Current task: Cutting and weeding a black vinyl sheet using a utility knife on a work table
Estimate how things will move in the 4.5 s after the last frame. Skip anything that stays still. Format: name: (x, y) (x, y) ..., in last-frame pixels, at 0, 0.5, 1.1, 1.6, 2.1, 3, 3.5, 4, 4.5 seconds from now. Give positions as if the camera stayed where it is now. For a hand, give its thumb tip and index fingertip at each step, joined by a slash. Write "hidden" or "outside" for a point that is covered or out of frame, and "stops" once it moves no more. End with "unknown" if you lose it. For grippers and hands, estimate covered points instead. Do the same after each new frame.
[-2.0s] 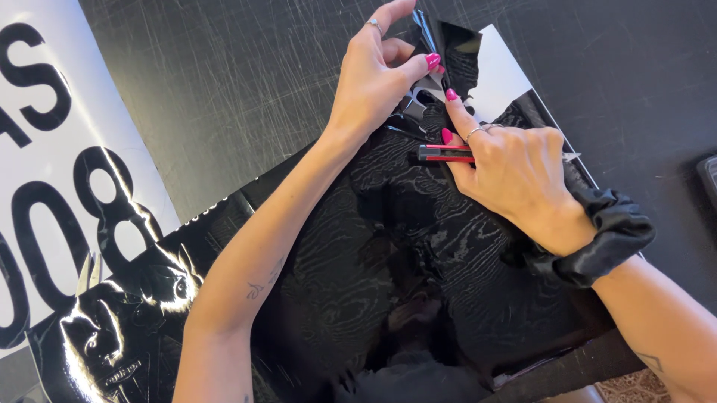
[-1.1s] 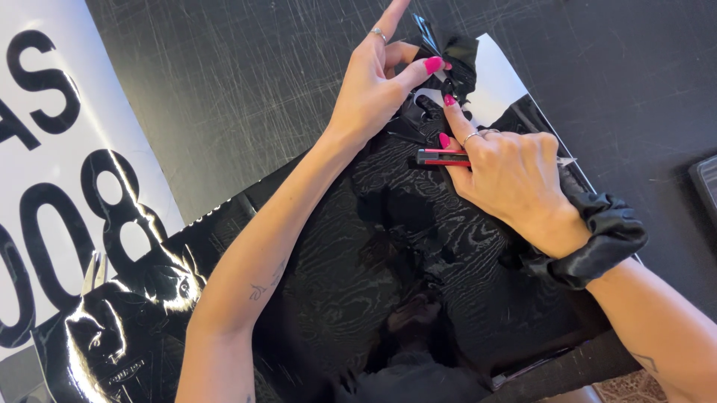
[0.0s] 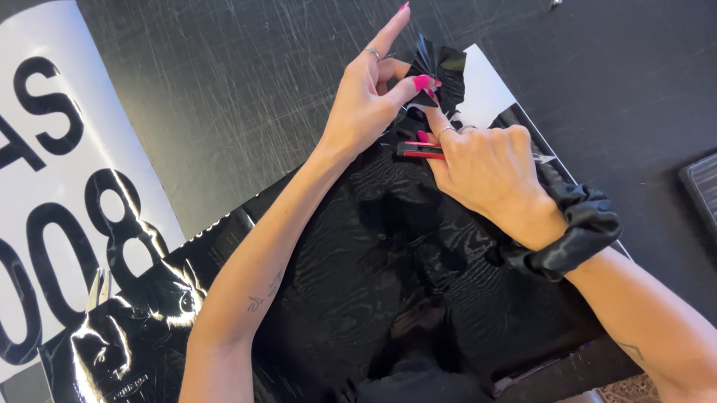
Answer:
red utility knife: (441, 151) (442, 153) (443, 155) (441, 155) (440, 153) (441, 155) (431, 151) (520, 66) (536, 34)
black vinyl scrap: (439, 71) (441, 67) (464, 54) (460, 52) (471, 55) (477, 69) (417, 51) (394, 51) (404, 53)
left hand: (424, 83)/(406, 8) (427, 88)/outside (430, 89)/(441, 6) (428, 89)/(437, 6) (437, 89)/(454, 7) (429, 94)/(458, 7) (382, 131)/(432, 81) (372, 126)/(415, 77) (380, 108)/(335, 29)
right hand: (430, 147)/(430, 102) (423, 145)/(429, 101) (425, 147)/(434, 106) (418, 151)/(434, 103) (422, 147)/(433, 103) (425, 145)/(432, 107) (427, 150)/(426, 90) (476, 62)/(454, 98) (441, 49)/(487, 51)

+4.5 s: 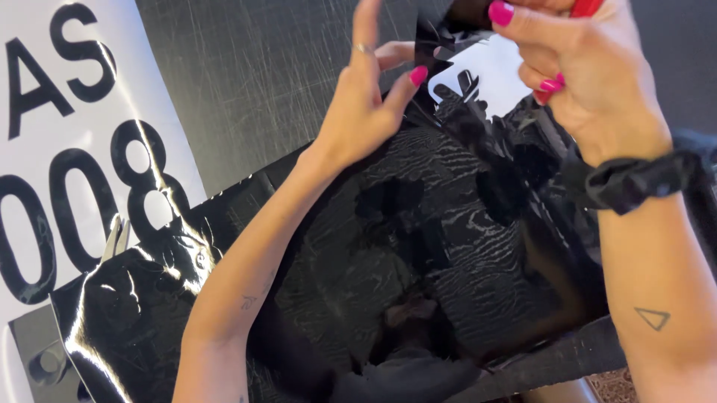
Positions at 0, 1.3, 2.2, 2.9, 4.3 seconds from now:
red utility knife: (585, 8) (509, 141) (505, 152) (496, 150) hidden
black vinyl scrap: (450, 20) (454, 20) (445, 6) (445, 16) (446, 45)
left hand: (418, 77)/outside (420, 26)/(425, 18) (404, 20)/outside (401, 27)/outside (403, 38)/(370, 60)
right hand: (487, 19)/(534, 23) (508, 126)/(487, 97) (510, 135)/(473, 97) (502, 135)/(460, 92) unknown

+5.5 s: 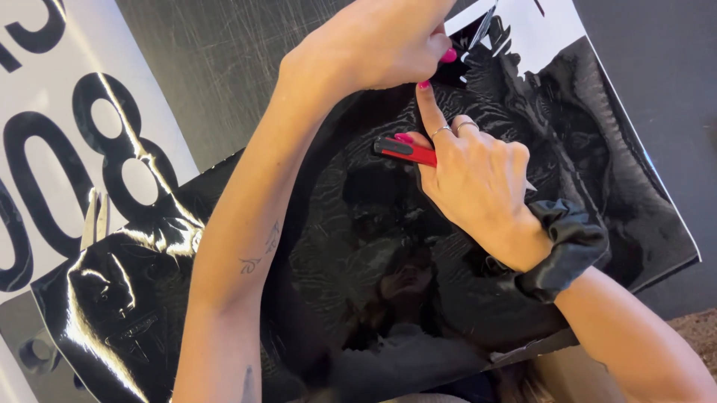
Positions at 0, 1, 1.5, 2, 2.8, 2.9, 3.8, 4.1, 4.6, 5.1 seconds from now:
red utility knife: (427, 156) (427, 159) (426, 164) (432, 170) (619, 203) (555, 193) (499, 182) (495, 186) (498, 183) (520, 173)
black vinyl scrap: (465, 47) (468, 43) (481, 32) (485, 34) (489, 29) (487, 29) (493, 27) (501, 32) (497, 25) (488, 22)
left hand: (422, 46)/(415, 34) (428, 47)/(436, 43) (428, 44)/(454, 34) (426, 50)/(447, 37) (444, 42)/(451, 33) (447, 42)/(452, 31) (444, 44)/(465, 27) (445, 48)/(483, 23) (441, 41)/(465, 22) (448, 31)/(437, 27)
right hand: (410, 133)/(424, 84) (410, 137)/(424, 87) (406, 143)/(424, 93) (413, 149)/(430, 96) (583, 155)/(557, 144) (525, 157)/(522, 140) (479, 153)/(483, 133) (479, 150)/(478, 136) (482, 149)/(479, 134) (494, 147)/(500, 127)

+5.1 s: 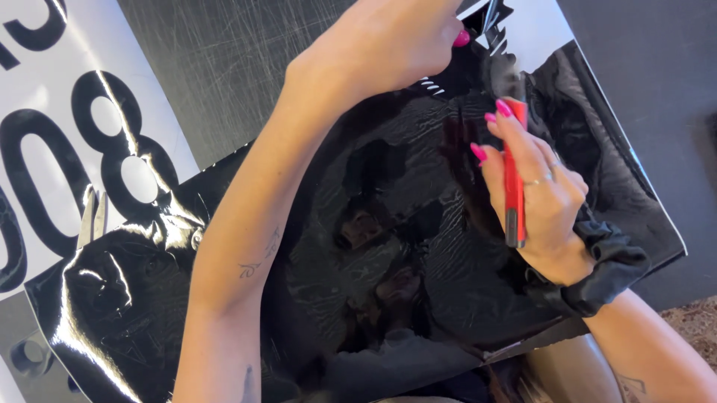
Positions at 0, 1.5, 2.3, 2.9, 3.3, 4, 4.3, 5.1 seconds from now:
red utility knife: (513, 168) (457, 173) (453, 171) (456, 175) (452, 174) (597, 114) (705, 106) hidden
black vinyl scrap: (482, 22) (443, 51) (504, 19) (497, 17) (507, 14) outside outside (499, 27)
left hand: (444, 31)/(434, 27) (408, 72)/(408, 47) (412, 83)/outside (396, 80)/(438, 17) (397, 84)/outside (407, 64)/outside (413, 65)/outside (401, 103)/outside
right hand: (489, 144)/(494, 123) (445, 149)/(436, 110) (468, 150)/(433, 116) (467, 153)/(433, 114) (465, 151)/(434, 115) (609, 88)/(604, 31) outside/(701, 53) (475, 75)/(501, 64)

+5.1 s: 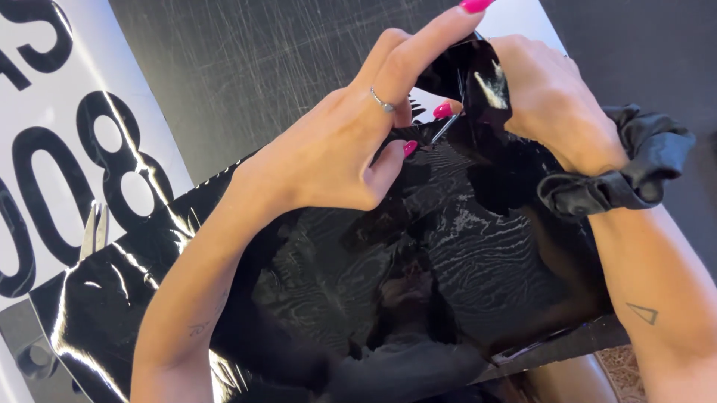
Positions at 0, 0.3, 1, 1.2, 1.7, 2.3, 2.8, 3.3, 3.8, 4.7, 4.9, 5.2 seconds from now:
red utility knife: hidden hidden (665, 20) (669, 76) (598, 94) (580, 111) (567, 115) (560, 116) stops
black vinyl scrap: (465, 78) (475, 82) (438, 64) (466, 45) (482, 35) (464, 50) (471, 48) (471, 47) (475, 46) (469, 44) (464, 43) (496, 48)
left hand: (377, 144)/(463, 16) (379, 146)/(467, 21) (389, 108)/(407, 28) (423, 121)/(441, 26) (432, 113)/(460, 39) (418, 111)/(463, 31) (415, 111)/(461, 32) (405, 109)/(466, 34) (402, 107)/(467, 35) (394, 116)/(437, 13) (401, 113)/(446, 22) (399, 115)/(465, 48)
right hand: (460, 107)/(486, 96) (454, 108)/(479, 100) (589, 13)/(562, 36) (599, 41)/(550, 74) (563, 92)/(568, 79) (534, 98)/(555, 98) (518, 102)/(539, 106) (510, 100)/(532, 108) (508, 102)/(530, 108) (519, 101)/(538, 106) (515, 103)/(536, 108) (509, 105)/(530, 109)

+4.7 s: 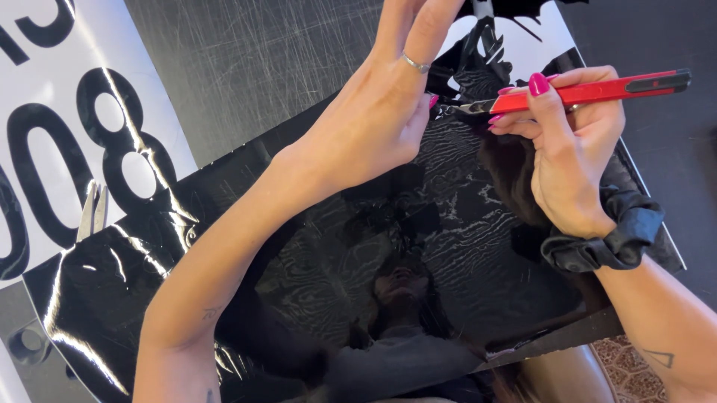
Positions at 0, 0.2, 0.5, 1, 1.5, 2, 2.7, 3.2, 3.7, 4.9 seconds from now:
red utility knife: (578, 94) (577, 94) (575, 95) (574, 93) (572, 92) (580, 91) (624, 85) (616, 162) (494, 129) (479, 136)
black vinyl scrap: (493, 11) (487, 12) (518, 19) (524, 10) (535, 18) outside outside outside outside (502, 16)
left hand: (409, 91)/outside (416, 89)/outside (412, 92)/(490, 14) (406, 88)/(493, 7) (417, 90)/outside (413, 97)/outside (413, 91)/outside (412, 90)/outside (404, 91)/outside (392, 115)/outside
right hand: (537, 76)/(554, 83) (532, 79)/(552, 85) (526, 80)/(546, 86) (522, 79)/(543, 88) (522, 80)/(545, 84) (534, 78)/(550, 82) (607, 58)/(617, 65) (707, 129)/(609, 120) (470, 147)/(465, 143) (458, 153)/(458, 147)

